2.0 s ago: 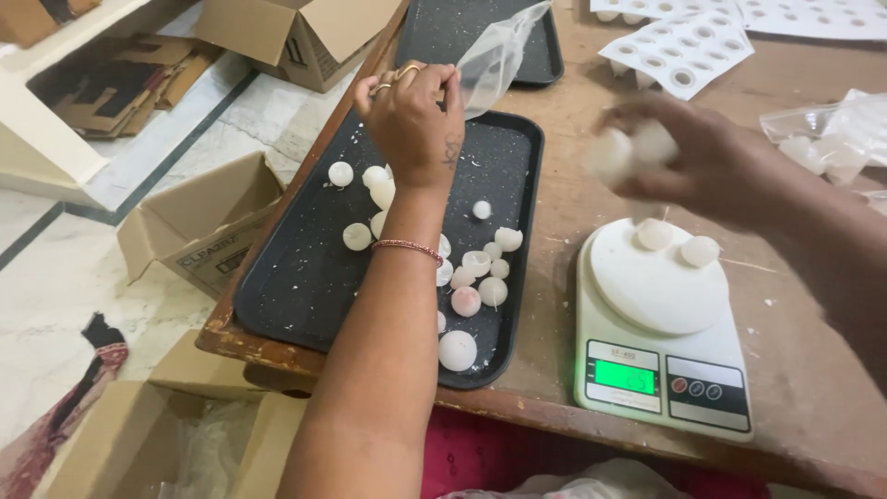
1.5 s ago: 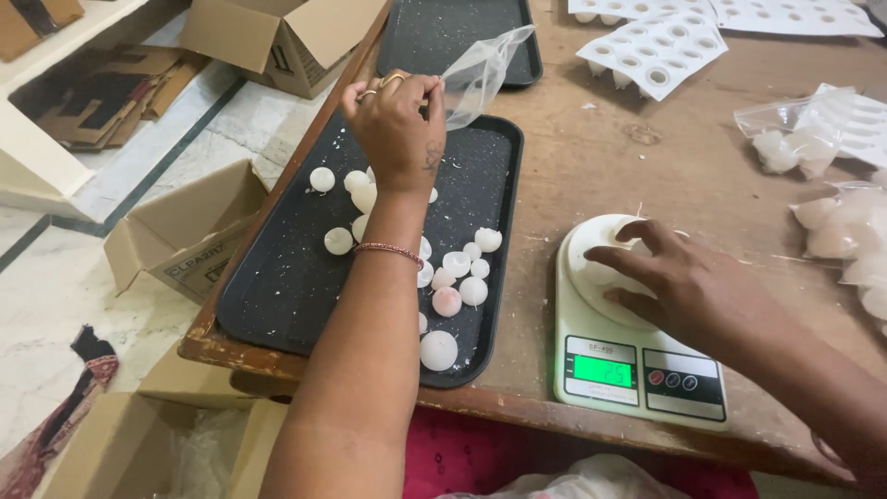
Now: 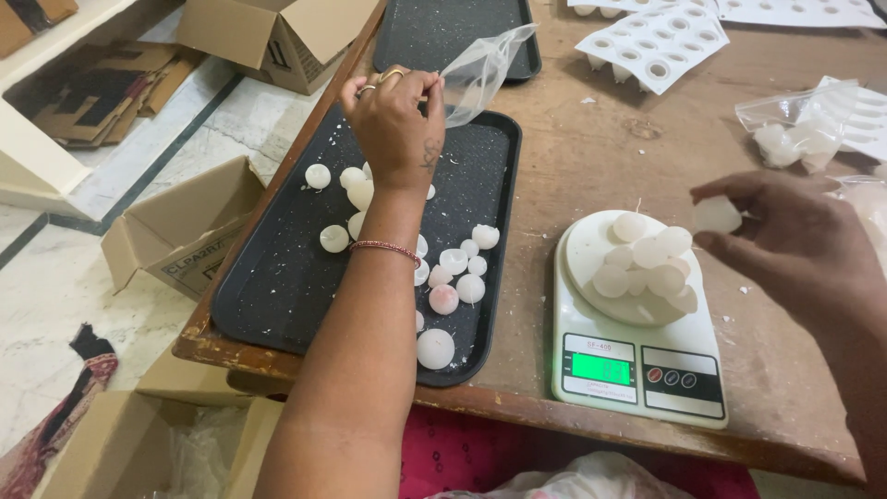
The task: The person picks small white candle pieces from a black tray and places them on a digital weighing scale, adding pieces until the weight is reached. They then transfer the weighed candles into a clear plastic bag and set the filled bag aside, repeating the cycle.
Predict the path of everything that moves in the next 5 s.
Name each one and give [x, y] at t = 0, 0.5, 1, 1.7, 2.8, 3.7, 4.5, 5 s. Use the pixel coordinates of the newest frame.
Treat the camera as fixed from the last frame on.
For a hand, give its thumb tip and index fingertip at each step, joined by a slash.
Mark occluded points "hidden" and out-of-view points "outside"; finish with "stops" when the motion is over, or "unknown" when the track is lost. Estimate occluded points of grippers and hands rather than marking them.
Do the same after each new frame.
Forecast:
clear plastic bag: [480, 73] [487, 74] [493, 71] [506, 83] stops
round white candle: [717, 215] [627, 206] [636, 227] stops
left hand: [437, 77]/[435, 85] [438, 78]/[436, 84] [451, 73]/[447, 84] [455, 79]/[451, 88] stops
right hand: [700, 246]/[702, 201] [635, 219]/[635, 181] [623, 243]/[613, 226] [693, 239]/[682, 222] [724, 197]/[715, 190] [711, 202]/[700, 194] [697, 201]/[695, 196] [692, 293]/[712, 294]

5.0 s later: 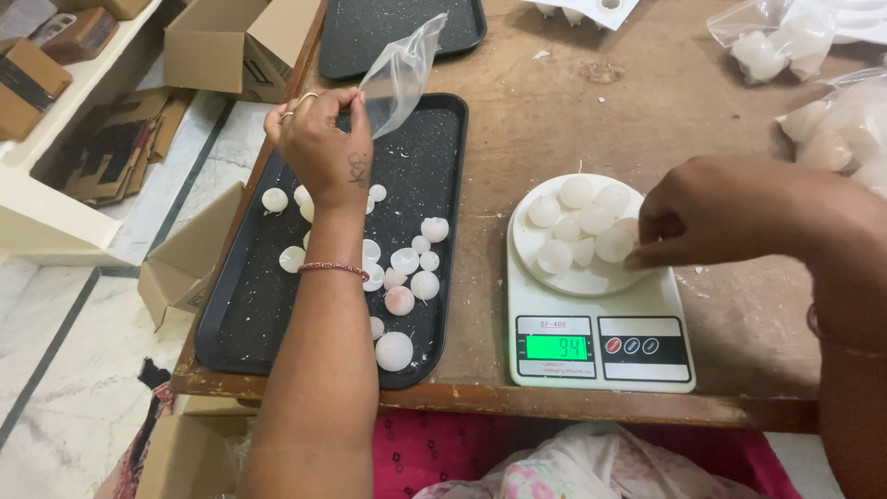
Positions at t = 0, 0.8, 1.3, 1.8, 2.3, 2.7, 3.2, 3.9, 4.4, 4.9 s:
small cone-shaped white candle: [643, 239] [647, 210] [639, 208] stops
tiny round white candle: [428, 261] [428, 261] [428, 261] [428, 261] [428, 261] [428, 261] [428, 261] [489, 214] [541, 174] [688, 107]
right hand: [636, 250]/[663, 246] [661, 230]/[672, 199] [660, 203]/[667, 196] [662, 199]/[663, 189] [664, 175]/[667, 168] [667, 143]/[680, 134] [647, 126]/[658, 120] [426, 256]/[416, 250] [532, 209]/[508, 187] [683, 126]/[688, 90]

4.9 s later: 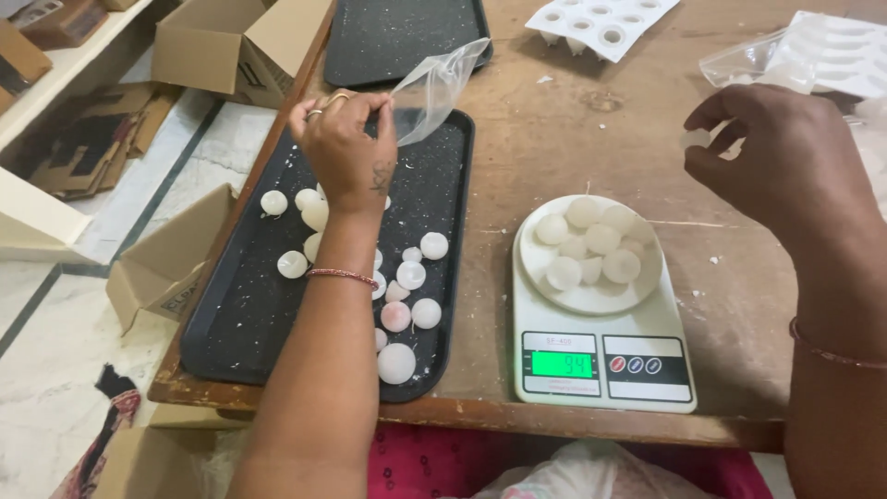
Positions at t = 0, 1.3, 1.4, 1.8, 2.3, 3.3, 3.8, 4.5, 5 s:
clear plastic bag: [435, 91] [429, 87] [431, 88] [428, 87] [438, 87] [449, 91] [452, 100] [440, 94] [445, 95]
tiny round white candle: [696, 139] hidden hidden [415, 284] stops
round white candle: [425, 313] hidden hidden [619, 273] [600, 294] stops
left hand: [387, 99]/[386, 102] [385, 93]/[385, 99] [386, 93]/[386, 99] [384, 95]/[383, 100] [394, 92]/[392, 99] [412, 93]/[403, 83] [419, 108]/[428, 87] [437, 126]/[435, 85] [440, 126]/[438, 84]
right hand: [693, 155]/[699, 123] [421, 322]/[405, 308] [424, 326]/[401, 311] [615, 305]/[611, 261] [641, 314]/[639, 295] [657, 146]/[656, 131] [673, 237]/[654, 212] [657, 239]/[654, 216] [703, 195]/[717, 169]

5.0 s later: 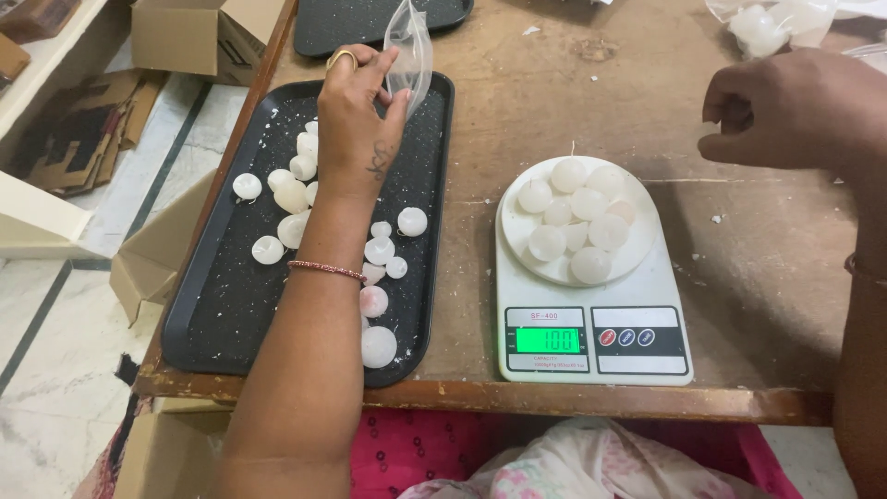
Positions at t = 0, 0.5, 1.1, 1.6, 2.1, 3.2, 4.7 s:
clear plastic bag: [407, 58] [419, 56] [479, 81] [490, 86] [489, 98] [496, 113] [477, 106]
round white candle: [567, 175] [567, 175] [567, 175] [564, 176] [572, 161] [495, 143] [476, 144]
left hand: [407, 94]/[398, 47] [424, 100]/[407, 45] [475, 135]/[458, 52] [463, 121]/[471, 59] [467, 131]/[471, 67] [493, 146]/[481, 75] [462, 133]/[470, 58]
right hand: [706, 147]/[722, 116] [700, 156]/[718, 128] [608, 147]/[613, 123] [571, 181]/[556, 158] [579, 174]/[571, 147] [518, 107]/[527, 79] [554, 129]/[544, 120]

